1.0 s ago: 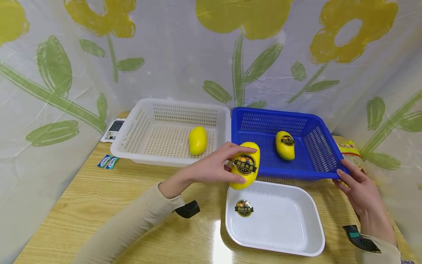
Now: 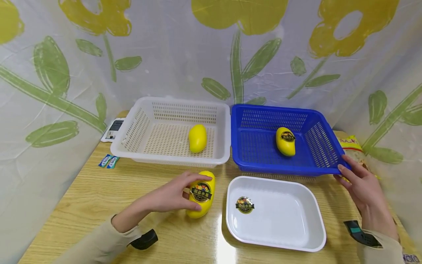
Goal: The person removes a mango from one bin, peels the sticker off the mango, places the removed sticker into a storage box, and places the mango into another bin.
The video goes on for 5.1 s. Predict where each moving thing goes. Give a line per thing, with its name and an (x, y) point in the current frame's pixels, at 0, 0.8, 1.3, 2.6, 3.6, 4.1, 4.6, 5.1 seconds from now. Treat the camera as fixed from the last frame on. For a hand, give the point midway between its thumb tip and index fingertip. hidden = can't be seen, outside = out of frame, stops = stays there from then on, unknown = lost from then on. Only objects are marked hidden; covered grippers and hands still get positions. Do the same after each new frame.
round black and gold sticker: (201, 192) (203, 192) (204, 191) (204, 190) (204, 190) (203, 190) (208, 183) (254, 175)
right hand: (332, 158) (322, 153) (260, 157) (205, 182) (205, 184) (200, 186) (205, 180) (250, 174)

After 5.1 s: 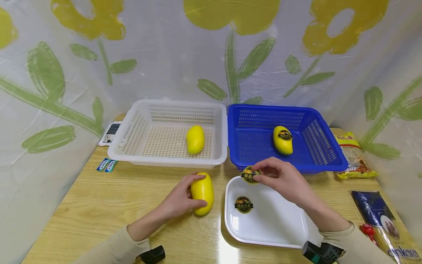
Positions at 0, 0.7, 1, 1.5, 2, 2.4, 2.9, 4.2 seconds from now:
round black and gold sticker: (251, 175) (269, 198) (264, 203) (262, 205) stops
right hand: (247, 173) (263, 193) (258, 199) (256, 201) (257, 203) (258, 204) (258, 204) (241, 184)

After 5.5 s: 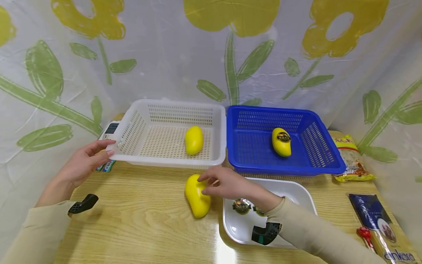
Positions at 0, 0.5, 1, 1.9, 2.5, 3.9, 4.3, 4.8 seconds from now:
yellow mango: (198, 196) (196, 196) (191, 197) (189, 197) (197, 199) (214, 138) (190, 131) (171, 142)
right hand: (197, 185) (188, 190) (181, 191) (177, 193) (186, 193) (206, 132) (179, 123) (162, 137)

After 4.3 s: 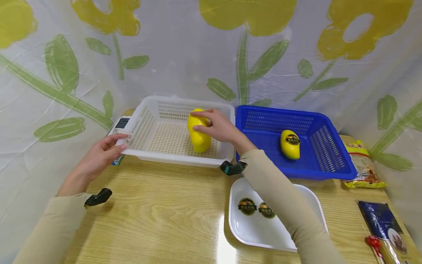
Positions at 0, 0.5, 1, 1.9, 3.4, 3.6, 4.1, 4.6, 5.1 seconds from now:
yellow mango: (199, 130) (179, 140) (177, 144) (182, 142) stops
yellow mango: (202, 144) (202, 144) (203, 134) stops
left hand: (125, 142) (125, 141) (125, 142) (124, 142) (126, 142) (126, 143) (119, 130) (127, 119) (158, 117)
right hand: (189, 121) (170, 134) (169, 139) (181, 128) (298, 193) (319, 186) (344, 167) (338, 163) (338, 163)

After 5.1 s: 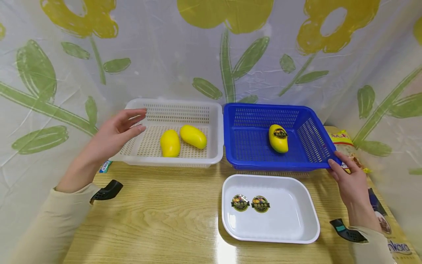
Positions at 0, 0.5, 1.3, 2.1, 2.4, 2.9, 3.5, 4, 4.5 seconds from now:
left hand: (142, 120) (167, 124) (242, 129) (261, 128) (261, 127) (267, 125) (266, 119) (274, 131) (277, 136)

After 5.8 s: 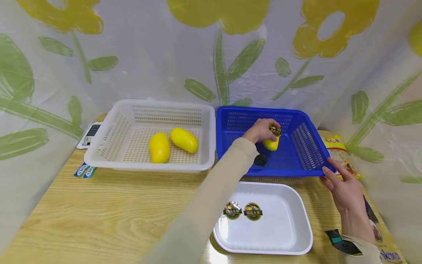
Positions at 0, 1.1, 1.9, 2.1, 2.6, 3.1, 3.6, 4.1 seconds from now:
yellow mango with a sticker: (271, 136) (253, 146) (197, 201) (186, 210) (180, 207) stops
left hand: (272, 134) (252, 145) (196, 203) (186, 211) (182, 203) stops
right hand: (318, 161) (317, 161) (317, 161) (317, 161) (318, 161) (317, 162) (318, 162) (267, 156)

